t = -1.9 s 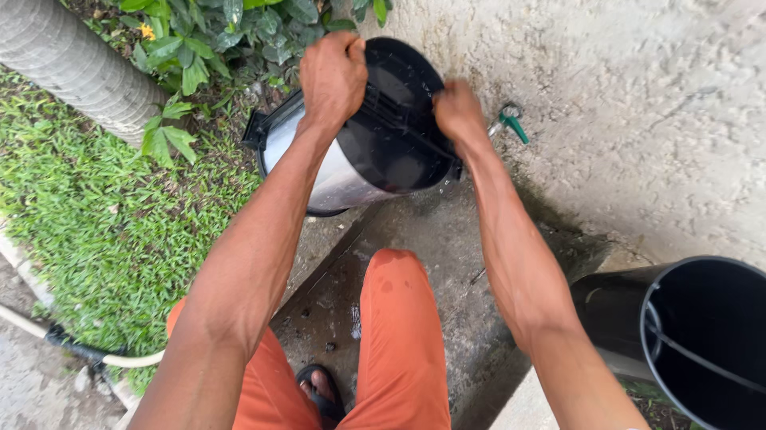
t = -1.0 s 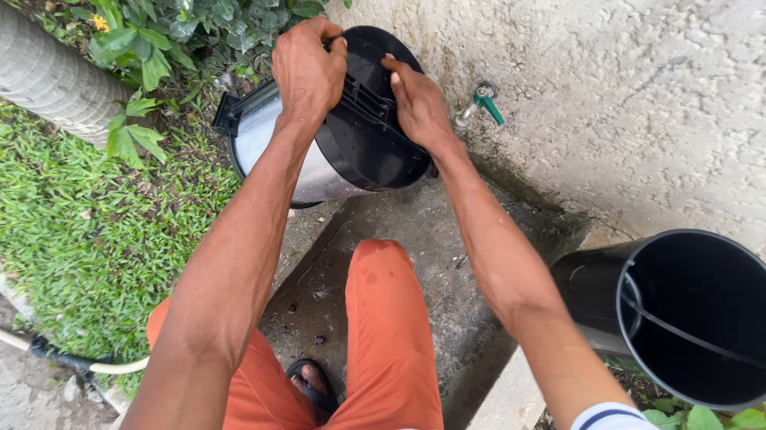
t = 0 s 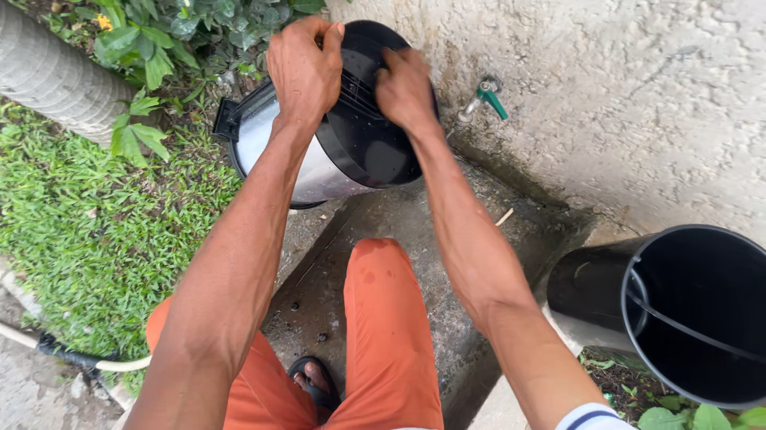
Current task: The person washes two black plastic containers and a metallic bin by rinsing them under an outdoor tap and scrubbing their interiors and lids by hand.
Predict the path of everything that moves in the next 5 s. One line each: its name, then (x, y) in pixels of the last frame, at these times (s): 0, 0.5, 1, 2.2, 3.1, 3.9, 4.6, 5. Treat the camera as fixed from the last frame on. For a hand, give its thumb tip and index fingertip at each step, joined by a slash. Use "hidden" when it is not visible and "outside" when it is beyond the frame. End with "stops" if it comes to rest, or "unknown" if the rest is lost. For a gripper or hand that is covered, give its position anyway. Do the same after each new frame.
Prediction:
steel pedal bin with hinged lid: (335, 119) (344, 112) (341, 122) (336, 111) (339, 99) (336, 98) (319, 103) (338, 100)
left hand: (340, 19)/(329, 29) (345, 18)/(338, 27) (355, 25)/(347, 35) (301, 27)/(305, 17) (304, 23)/(311, 7) (288, 27)/(294, 11) (333, 4)/outside outside
right hand: (384, 67)/(385, 65) (396, 87)/(389, 77) (385, 48)/(369, 40) (462, 115)/(459, 111) (462, 114)/(457, 113) (462, 117)/(457, 118) (366, 33)/(354, 28) (367, 67)/(360, 54)

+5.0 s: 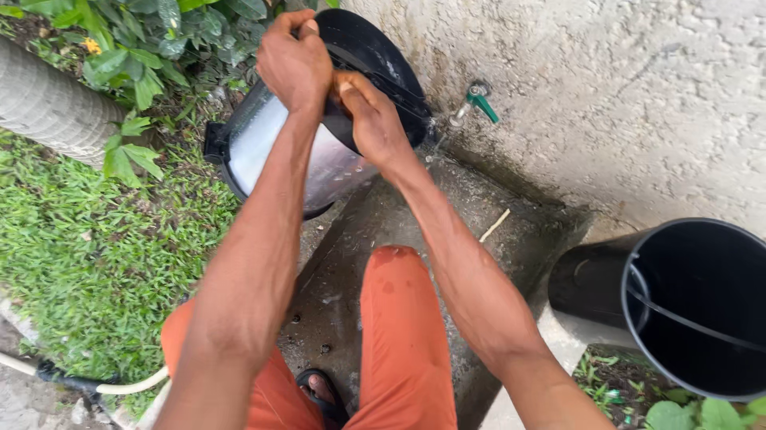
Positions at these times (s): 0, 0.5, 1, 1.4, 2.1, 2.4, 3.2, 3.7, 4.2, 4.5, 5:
steel pedal bin with hinged lid: (326, 124) (330, 134) (311, 131) (327, 136) (319, 137) (335, 145) (334, 138) (330, 138) (327, 127) (325, 122) (322, 119)
left hand: (311, 24)/(309, 14) (316, 35)/(313, 30) (283, 34)/(277, 27) (310, 38)/(305, 36) (299, 46)/(294, 40) (333, 52)/(328, 48) (315, 45)/(308, 51) (311, 47)/(303, 52) (300, 41)/(297, 39) (296, 40)/(293, 37) (289, 42)/(286, 39)
right hand: (350, 93)/(344, 81) (362, 100)/(364, 104) (379, 142)/(374, 133) (415, 136)/(413, 132) (406, 124)/(416, 99) (396, 98)/(397, 85) (379, 147)/(378, 126) (373, 152)/(370, 136) (457, 143)/(450, 142) (448, 131)/(442, 128) (444, 127)/(442, 125)

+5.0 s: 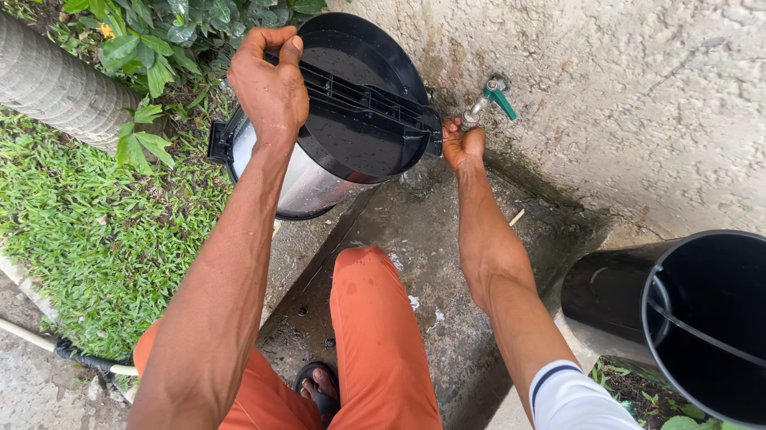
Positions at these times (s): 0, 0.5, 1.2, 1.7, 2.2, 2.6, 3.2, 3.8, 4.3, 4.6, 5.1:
steel pedal bin with hinged lid: (330, 122) (328, 125) (330, 127) (328, 126) (325, 131) (331, 133) (335, 124) (351, 125) (363, 122) (345, 123) (331, 127)
left hand: (294, 38)/(292, 34) (274, 44)/(269, 38) (281, 46)/(279, 44) (275, 48)/(272, 46) (310, 53)/(295, 20) (322, 40)/(310, 16) (310, 31)/(301, 15) (334, 37)/(327, 21) (356, 32)/(350, 21) (335, 31)/(331, 21) (308, 36)/(304, 21)
right hand: (465, 121)/(462, 119) (473, 122)/(466, 120) (473, 125)/(465, 123) (467, 123)/(465, 124) (392, 63)/(383, 57) (372, 103)/(376, 82) (353, 134)/(356, 155) (365, 129)/(366, 126) (427, 128)/(437, 101) (398, 149)/(398, 125) (456, 152)/(461, 132)

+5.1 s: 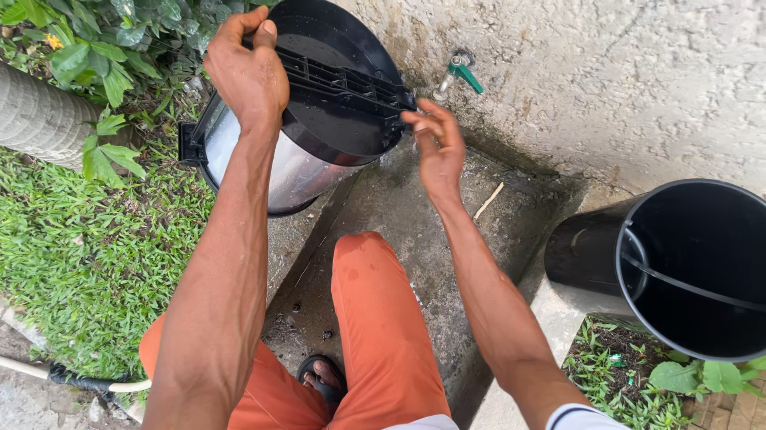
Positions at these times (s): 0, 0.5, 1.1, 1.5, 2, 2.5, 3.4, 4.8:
steel pedal bin with hinged lid: (302, 112) (299, 116) (297, 113) (296, 116) (293, 117) (286, 119) (293, 117) (251, 149)
left hand: (267, 24)/(261, 10) (247, 42)/(239, 26) (240, 40)/(232, 26) (222, 45)/(214, 29) (222, 50)/(211, 34) (226, 51)/(218, 37) (230, 59)/(222, 44) (242, 50)/(239, 47)
right hand: (426, 126)/(429, 106) (446, 106)/(438, 97) (437, 108)/(430, 96) (391, 87)/(397, 69) (396, 121)/(403, 96) (456, 106)/(450, 104) (449, 102)/(441, 102) (155, 18)/(159, 30)

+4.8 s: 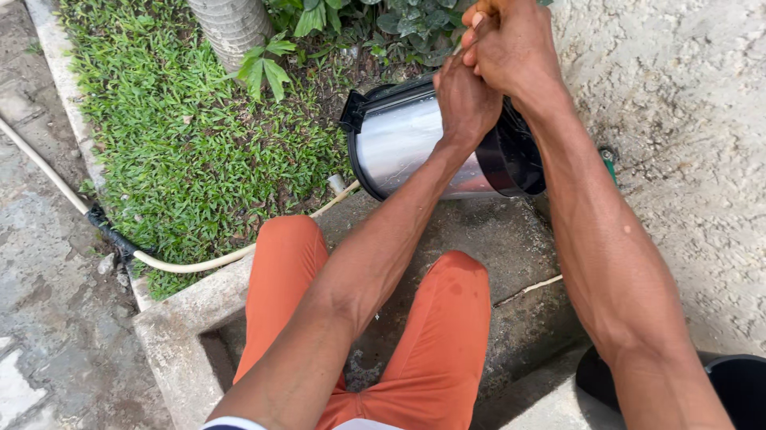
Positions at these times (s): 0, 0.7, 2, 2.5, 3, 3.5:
steel pedal bin with hinged lid: (433, 136) (450, 139) (452, 152) (511, 158) (465, 141) (433, 132)
left hand: (492, 65)/(488, 61) (405, 107)/(402, 93) (450, 98)/(423, 90) (503, 108)/(495, 76) (443, 70)/(445, 60) (414, 66)/(404, 58)
right hand: (479, 12)/(469, 20) (487, 81)/(504, 49) (464, 237)/(446, 215) (471, 221)/(466, 220) (575, 186)/(570, 182) (565, 183)/(559, 177)

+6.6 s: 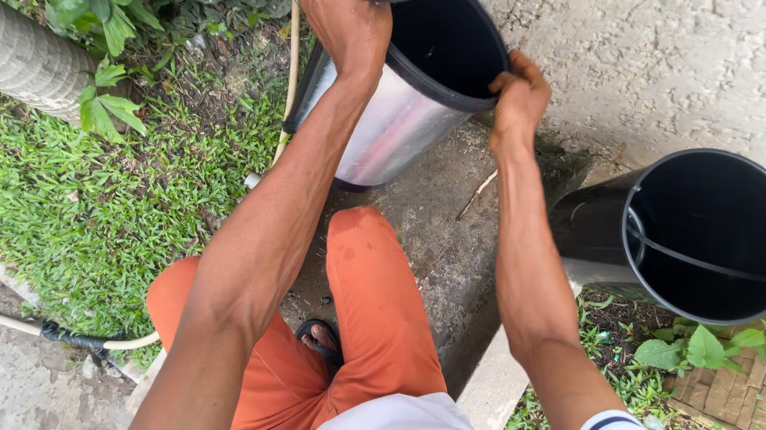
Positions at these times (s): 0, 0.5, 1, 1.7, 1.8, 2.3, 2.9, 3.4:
steel pedal bin with hinged lid: (397, 91) (425, 167) (420, 147) (430, 140) stops
right hand: (495, 88)/(511, 56) (502, 130)/(515, 101) (491, 118)/(503, 91) (500, 107)/(505, 83) stops

